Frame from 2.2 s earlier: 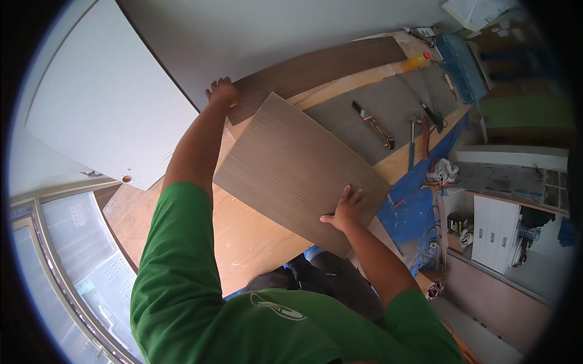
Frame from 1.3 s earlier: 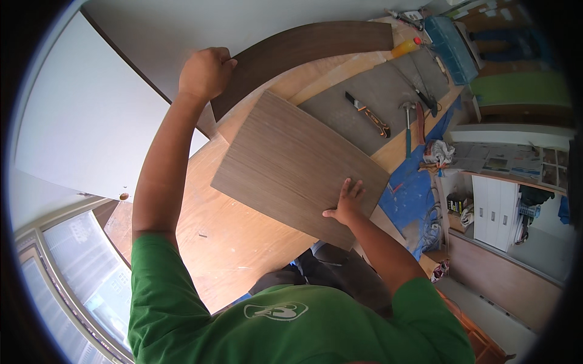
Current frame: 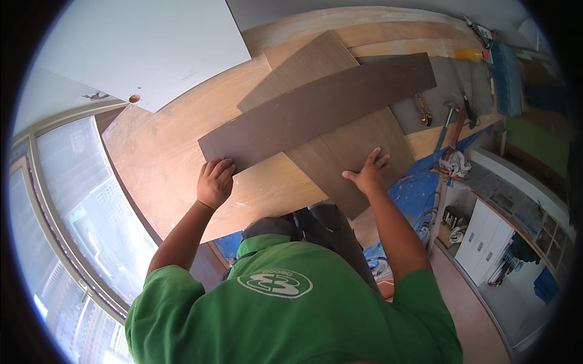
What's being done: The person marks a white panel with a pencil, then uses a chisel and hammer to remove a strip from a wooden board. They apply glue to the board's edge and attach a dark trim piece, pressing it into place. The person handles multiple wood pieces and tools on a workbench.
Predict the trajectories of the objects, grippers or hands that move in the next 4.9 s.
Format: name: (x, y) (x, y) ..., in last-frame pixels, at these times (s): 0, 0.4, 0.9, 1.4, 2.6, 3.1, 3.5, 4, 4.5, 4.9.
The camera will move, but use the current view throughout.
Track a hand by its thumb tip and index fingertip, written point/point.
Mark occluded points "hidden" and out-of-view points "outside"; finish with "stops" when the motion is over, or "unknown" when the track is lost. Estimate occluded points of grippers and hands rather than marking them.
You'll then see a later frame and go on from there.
long dark brown laminate strip: (319, 106) (317, 105) (317, 107) (335, 98) (306, 41) (344, 68) (364, 42) (375, 20) (390, 16) (411, 23)
left hand: (229, 175)/(233, 166) (241, 170)/(242, 162) (245, 130)/(242, 118) (264, 162)/(261, 115) (263, 156)/(265, 120) (267, 144)/(267, 105) (301, 88)/(311, 51) (328, 43)/(336, 11) (348, 33)/(360, 3) (376, 40)/(384, 10)

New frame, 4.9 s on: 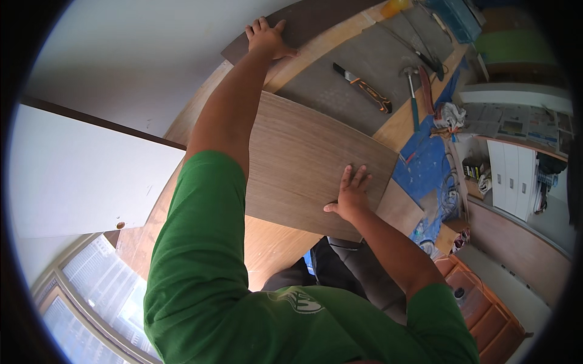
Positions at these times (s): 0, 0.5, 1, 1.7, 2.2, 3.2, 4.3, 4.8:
left hand: (293, 56)/(282, 21) (316, 74)/(296, 49) (327, 282)/(332, 274) (331, 327)/(342, 314) (357, 349)/(362, 335) outside (318, 141)/(302, 117) (319, 144)/(303, 119)
right hand: (327, 209)/(351, 166) (324, 211)/(350, 167) (327, 205)/(349, 163) (377, 208)/(376, 214) (356, 237)/(358, 234) (353, 234)/(357, 233) (374, 188)/(364, 191) (372, 187)/(362, 193)

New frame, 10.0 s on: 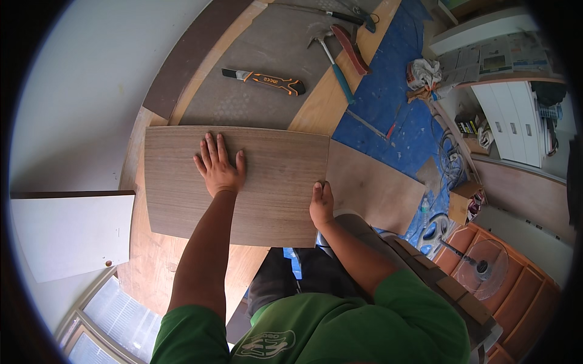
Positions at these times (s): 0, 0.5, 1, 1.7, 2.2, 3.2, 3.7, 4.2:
right hand: (316, 181)/(316, 186) (316, 182)/(317, 185) (316, 181)/(316, 187) (319, 182)/(317, 187) (327, 178)/(324, 180) (325, 183)/(318, 192) (331, 183)/(322, 184) (330, 182)/(323, 181)

